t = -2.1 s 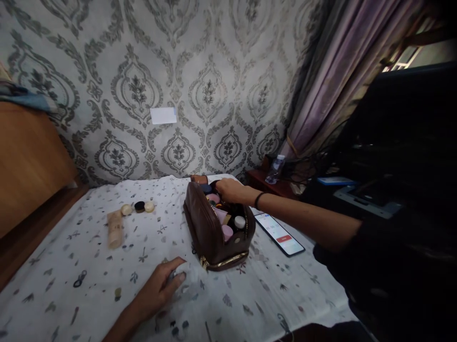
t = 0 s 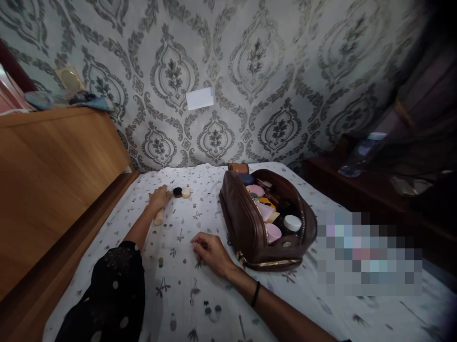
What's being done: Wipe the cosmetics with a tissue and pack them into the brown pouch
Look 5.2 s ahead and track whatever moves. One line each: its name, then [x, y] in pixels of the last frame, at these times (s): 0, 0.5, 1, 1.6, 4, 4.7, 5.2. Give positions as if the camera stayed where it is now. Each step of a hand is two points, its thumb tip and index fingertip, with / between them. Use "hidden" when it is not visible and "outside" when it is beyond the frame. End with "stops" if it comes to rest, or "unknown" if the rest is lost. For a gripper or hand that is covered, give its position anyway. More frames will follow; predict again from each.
white tissue: hidden hidden hidden [188, 227] [222, 219] [191, 242] [185, 248]
small jar with black lid: [177, 192] [177, 192] [182, 202] [192, 221] [199, 247] stops
right hand: [194, 245]/[192, 248] [196, 248]/[190, 247] [197, 248]/[190, 247] [193, 244]/[195, 223] [193, 253]/[193, 238] [193, 253]/[194, 245] [192, 254]/[190, 239]

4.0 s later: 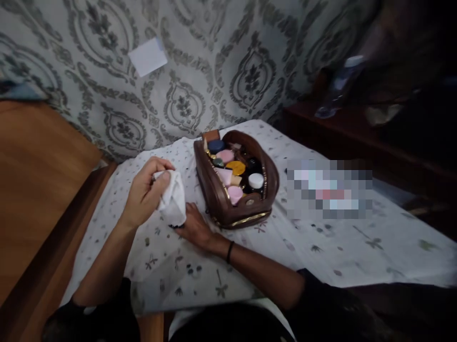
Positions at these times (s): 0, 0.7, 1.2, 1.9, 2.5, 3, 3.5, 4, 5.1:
white tissue: [172, 197] [168, 221] [165, 228] [168, 235] [168, 239] [161, 234] [157, 235] [160, 231] [151, 226]
small jar with black lid: [176, 224] [179, 222] [178, 222] [177, 220] [172, 219] [164, 220] [165, 219] [167, 221] [165, 227]
left hand: [165, 173]/[164, 181] [166, 211]/[165, 214] [162, 221]/[169, 214] [164, 227]/[168, 210] [170, 223]/[172, 219] [160, 223]/[160, 227] [148, 217]/[155, 221] [162, 223]/[166, 210] [136, 214]/[147, 208]
right hand: [173, 230]/[171, 217] [174, 230]/[174, 222] [173, 231]/[170, 219] [170, 231]/[168, 212] [173, 234]/[166, 209] [159, 234]/[163, 224] [162, 223]/[165, 217] [164, 234]/[163, 219] [161, 233]/[162, 222]

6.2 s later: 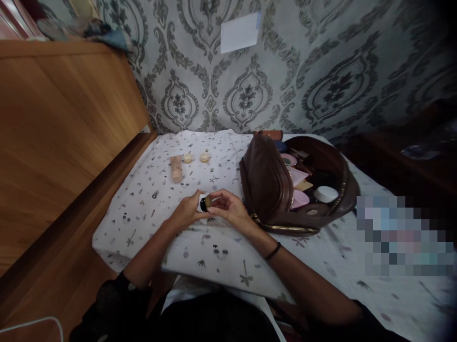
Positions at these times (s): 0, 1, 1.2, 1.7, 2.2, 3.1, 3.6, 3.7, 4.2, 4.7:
small jar with black lid: [206, 203] [206, 199] [208, 200] [209, 199] [213, 195] [210, 198] [210, 197] [211, 197] [212, 196] [206, 202]
right hand: [207, 211]/[210, 199] [211, 201]/[210, 190] [210, 202]/[215, 192] [205, 207]/[207, 194] [209, 201]/[214, 192] [208, 205]/[210, 197] [211, 200]/[211, 194] [207, 205]/[210, 193] stops

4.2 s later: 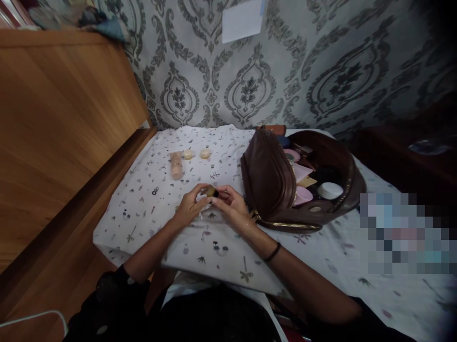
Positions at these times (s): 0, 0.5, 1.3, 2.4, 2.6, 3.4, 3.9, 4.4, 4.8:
white tissue: [202, 201] [198, 203] [210, 196] [202, 200] [201, 200] [202, 195] [203, 192] [202, 193] [198, 198]
left hand: [211, 195]/[211, 189] [198, 185]/[206, 193] [210, 197]/[214, 194] [212, 194]/[205, 185] [209, 189]/[204, 186] unknown
right hand: [211, 198]/[214, 192] [209, 200]/[204, 189] [212, 195]/[213, 195] [209, 201]/[209, 189] [211, 201]/[208, 191] [216, 193]/[216, 190] [212, 196]/[212, 194] [216, 193]/[215, 191] [207, 202]/[206, 189]

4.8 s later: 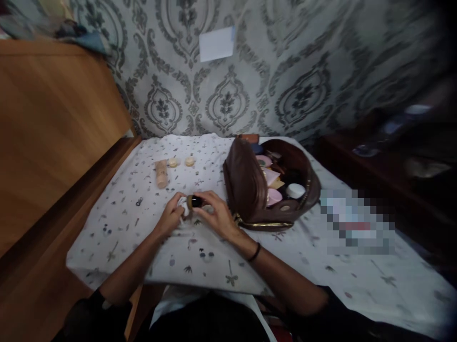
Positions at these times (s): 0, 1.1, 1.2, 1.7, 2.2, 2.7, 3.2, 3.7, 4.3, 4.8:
small jar with black lid: [194, 201] [314, 159] [307, 165] [302, 170] [284, 184] [285, 186] [280, 195] [295, 185] hidden hidden
left hand: [187, 209]/[188, 201] [271, 188]/[300, 201] [270, 190]/[301, 199] [273, 202]/[301, 199] [268, 202]/[289, 197] [267, 201]/[286, 197] [263, 200]/[286, 198] [257, 200]/[287, 198] [262, 195]/[287, 199] [264, 198]/[287, 199]
right hand: [192, 208]/[191, 196] [318, 168]/[317, 146] [310, 173]/[305, 152] [304, 176]/[298, 166] [289, 187]/[278, 180] [291, 189]/[280, 184] [280, 192]/[279, 196] [303, 174]/[291, 182] [282, 194]/[283, 199] [289, 198]/[286, 202]

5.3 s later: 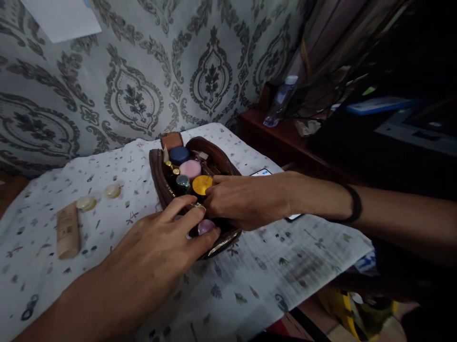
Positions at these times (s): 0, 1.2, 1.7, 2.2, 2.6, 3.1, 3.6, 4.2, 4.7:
white tissue: hidden [128, 270] hidden hidden hidden [105, 298] [115, 302] [127, 295] [117, 295]
small cream-colored round jar: [86, 202] [86, 202] [86, 202] [86, 203] [85, 212] [133, 273] [130, 280] [140, 262] [136, 267]
left hand: [184, 243]/[218, 231] [127, 238]/[153, 208] [70, 225]/[82, 212] [87, 206]/[83, 201] [91, 213]/[85, 207] [121, 281]/[123, 261] [110, 260]/[142, 250] [121, 266]/[141, 259] [107, 264]/[127, 274]
right hand: [221, 219]/[223, 228] [252, 194]/[243, 222] unknown

